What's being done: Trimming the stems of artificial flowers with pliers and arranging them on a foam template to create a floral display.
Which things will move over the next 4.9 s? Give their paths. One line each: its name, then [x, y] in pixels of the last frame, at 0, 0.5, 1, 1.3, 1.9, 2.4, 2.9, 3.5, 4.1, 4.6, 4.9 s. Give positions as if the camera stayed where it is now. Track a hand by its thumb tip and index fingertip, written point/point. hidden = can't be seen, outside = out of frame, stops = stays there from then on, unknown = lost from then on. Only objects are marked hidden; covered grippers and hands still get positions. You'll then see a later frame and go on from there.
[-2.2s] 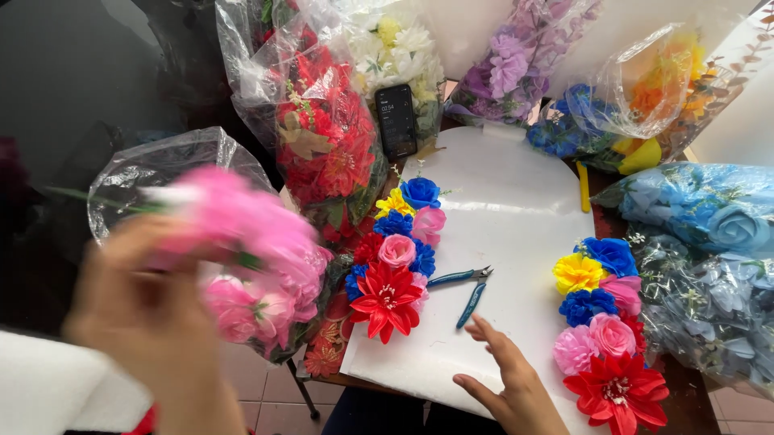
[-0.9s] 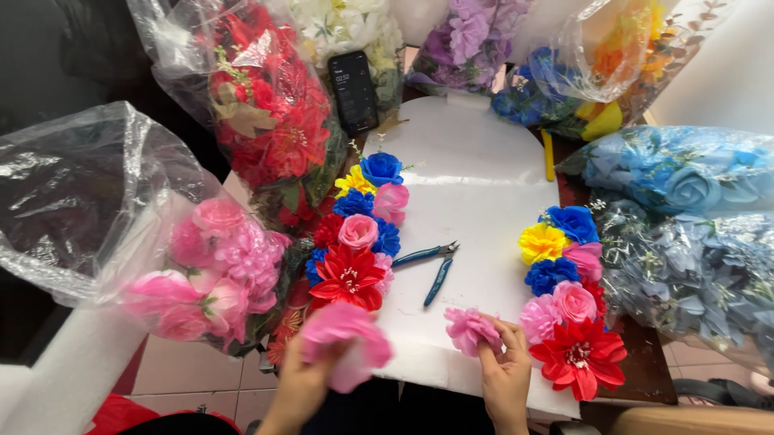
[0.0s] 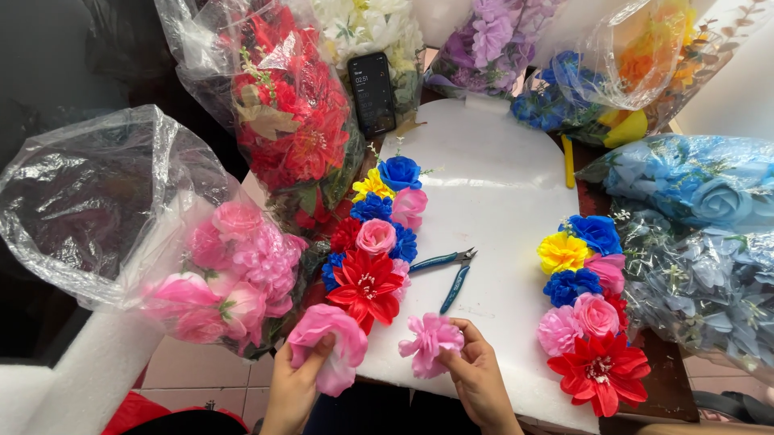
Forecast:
pink artificial rose: [330, 346] [367, 388] [366, 393] [364, 393] [415, 349] [429, 327] [413, 311] [392, 317] [398, 320] stops
light pink ruffled flower: [432, 343] [420, 329] [401, 321] [395, 321] [453, 313] [467, 306] [467, 306] [467, 306] [471, 316] [387, 358] [355, 348]
left hand: [329, 336]/[334, 322] [352, 392]/[371, 369] [356, 387]/[364, 368] [359, 385]/[364, 370] [396, 364]/[409, 329] [376, 352]/[377, 334] [367, 383]/[352, 324] [367, 379]/[355, 331] [361, 358]/[344, 331] [369, 383]/[358, 346] [353, 354]/[351, 344]
right hand: [437, 345]/[438, 326] [423, 328]/[423, 312] [402, 325]/[397, 307] [403, 326]/[395, 303] [460, 310]/[472, 285] [437, 332]/[421, 318] [424, 323]/[405, 316] [382, 321]/[385, 324] [492, 334]/[448, 312] [408, 367]/[403, 368] [363, 356]/[373, 381]

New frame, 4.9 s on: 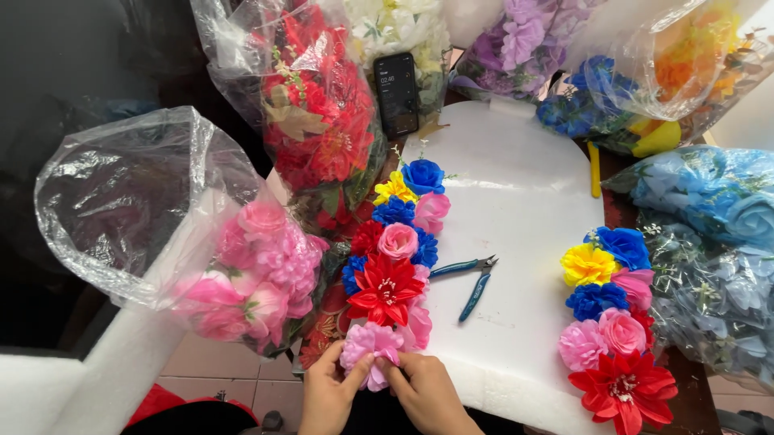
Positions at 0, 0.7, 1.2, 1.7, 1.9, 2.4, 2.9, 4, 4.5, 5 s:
pink artificial rose: hidden hidden hidden [231, 321] [508, 348] [554, 363] [552, 368] [553, 359] stops
light pink ruffled flower: [288, 257] [288, 257] [288, 257] [288, 257] [288, 257] [288, 257] [288, 257] hidden [298, 265] [185, 348]
left hand: [369, 357]/[366, 347] [72, 278]/[76, 246] [187, 260]/[200, 264] [360, 272]/[376, 271] [507, 341]/[521, 329] [535, 355]/[553, 354] [534, 365]/[546, 370] [353, 293]/[387, 251] [280, 251]/[272, 243] [216, 401]/[221, 396]
right hand: [380, 361]/[389, 386] [466, 342]/[461, 343] [551, 346]/[543, 345] outside outside [559, 434]/outside [551, 427]/[624, 430] unknown

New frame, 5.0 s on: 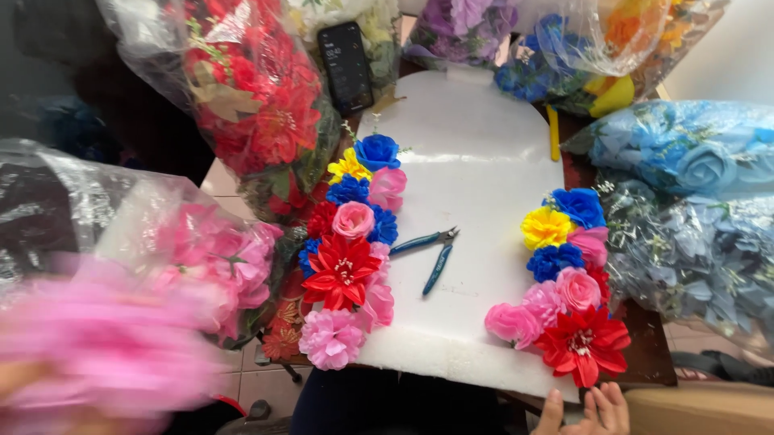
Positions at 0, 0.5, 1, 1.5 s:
light pink ruffled flower: [111, 350] [544, 381] [554, 392] [552, 385]
left hand: [147, 401]/[156, 395] [545, 376]/[533, 359] [556, 384]/[557, 378] [562, 393]/[555, 354]
right hand: [558, 392]/[602, 399] [567, 409]/[599, 401] [560, 414]/[587, 394] [572, 413]/[589, 394]

